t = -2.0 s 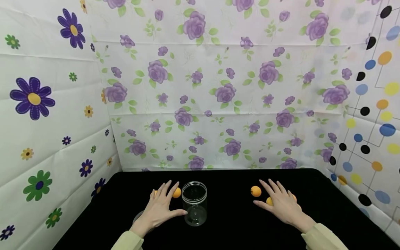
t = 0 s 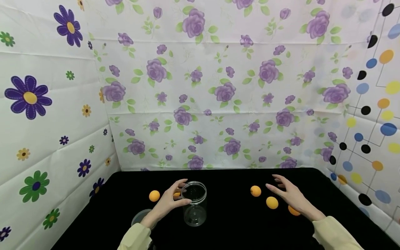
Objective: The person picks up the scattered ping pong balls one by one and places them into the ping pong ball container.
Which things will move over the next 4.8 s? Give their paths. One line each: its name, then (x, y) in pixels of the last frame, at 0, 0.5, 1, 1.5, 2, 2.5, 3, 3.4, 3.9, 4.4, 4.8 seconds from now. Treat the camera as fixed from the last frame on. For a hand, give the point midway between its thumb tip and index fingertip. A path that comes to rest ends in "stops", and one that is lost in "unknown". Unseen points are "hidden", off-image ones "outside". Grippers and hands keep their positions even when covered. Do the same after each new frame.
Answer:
clear plastic jar: (194, 204) (194, 204) (196, 204) (199, 204) (205, 205) (212, 205) (218, 207) (222, 208) stops
left hand: (186, 187) (187, 187) (189, 188) (192, 189) (198, 189) (206, 190) (212, 192) (216, 194) stops
right hand: (267, 178) (272, 176) (277, 177) (281, 181) (282, 184) (284, 185) (285, 186) (286, 188) (286, 190) (286, 192) (286, 193)

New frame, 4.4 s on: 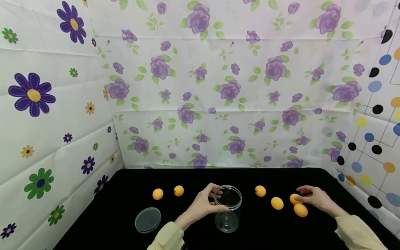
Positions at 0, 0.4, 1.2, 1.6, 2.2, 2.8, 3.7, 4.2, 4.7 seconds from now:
orange ping pong ball: (296, 199) (296, 199) (295, 199) (296, 198) (298, 195) (294, 190) (278, 184) (271, 182) (263, 180)
right hand: (292, 192) (291, 194) (289, 195) (290, 195) (291, 191) (288, 186) (275, 179) (268, 178) (261, 176)

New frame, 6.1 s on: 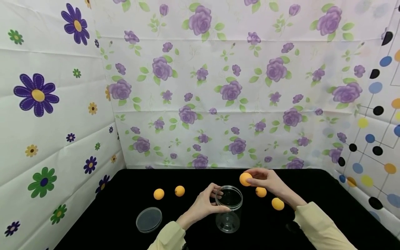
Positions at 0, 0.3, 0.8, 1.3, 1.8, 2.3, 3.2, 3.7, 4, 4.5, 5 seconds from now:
orange ping pong ball: (246, 179) (242, 181) (236, 183) (233, 186) (232, 188) (229, 221) stops
right hand: (244, 174) (240, 176) (234, 178) (230, 181) (229, 182) (229, 183) (246, 176) (258, 176) (263, 178) (273, 181) (281, 184)

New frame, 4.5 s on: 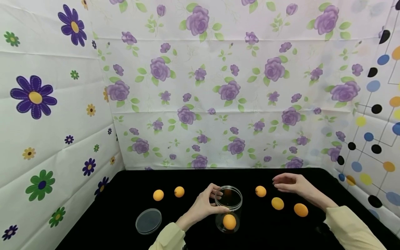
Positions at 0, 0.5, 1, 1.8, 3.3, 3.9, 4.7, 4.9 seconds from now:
right hand: (272, 180) (280, 183) (286, 186) (293, 193) (294, 203) (293, 205) (291, 202) (289, 200)

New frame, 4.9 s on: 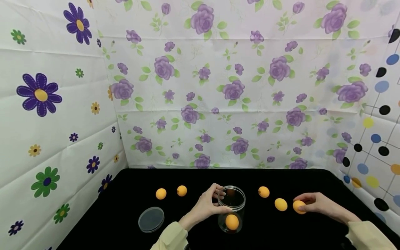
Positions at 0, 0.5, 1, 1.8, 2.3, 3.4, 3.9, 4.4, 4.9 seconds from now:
orange ping pong ball: (299, 207) (296, 205) (291, 203) (285, 200) (282, 199) (274, 195) (270, 194) (267, 194) (265, 193)
right hand: (293, 202) (290, 199) (285, 196) (279, 194) (276, 193) (268, 189) (264, 189) (262, 188) (260, 188)

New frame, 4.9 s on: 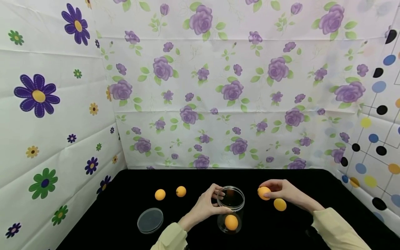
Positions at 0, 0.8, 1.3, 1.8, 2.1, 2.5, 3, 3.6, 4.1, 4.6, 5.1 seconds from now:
orange ping pong ball: (264, 193) (262, 191) (260, 191) (259, 188) (259, 187) (257, 187) (255, 187) (251, 186) (247, 186) (244, 185) (241, 186)
right hand: (259, 188) (257, 186) (255, 186) (254, 183) (254, 182) (253, 182) (250, 181) (246, 180) (242, 180) (240, 180) (238, 180)

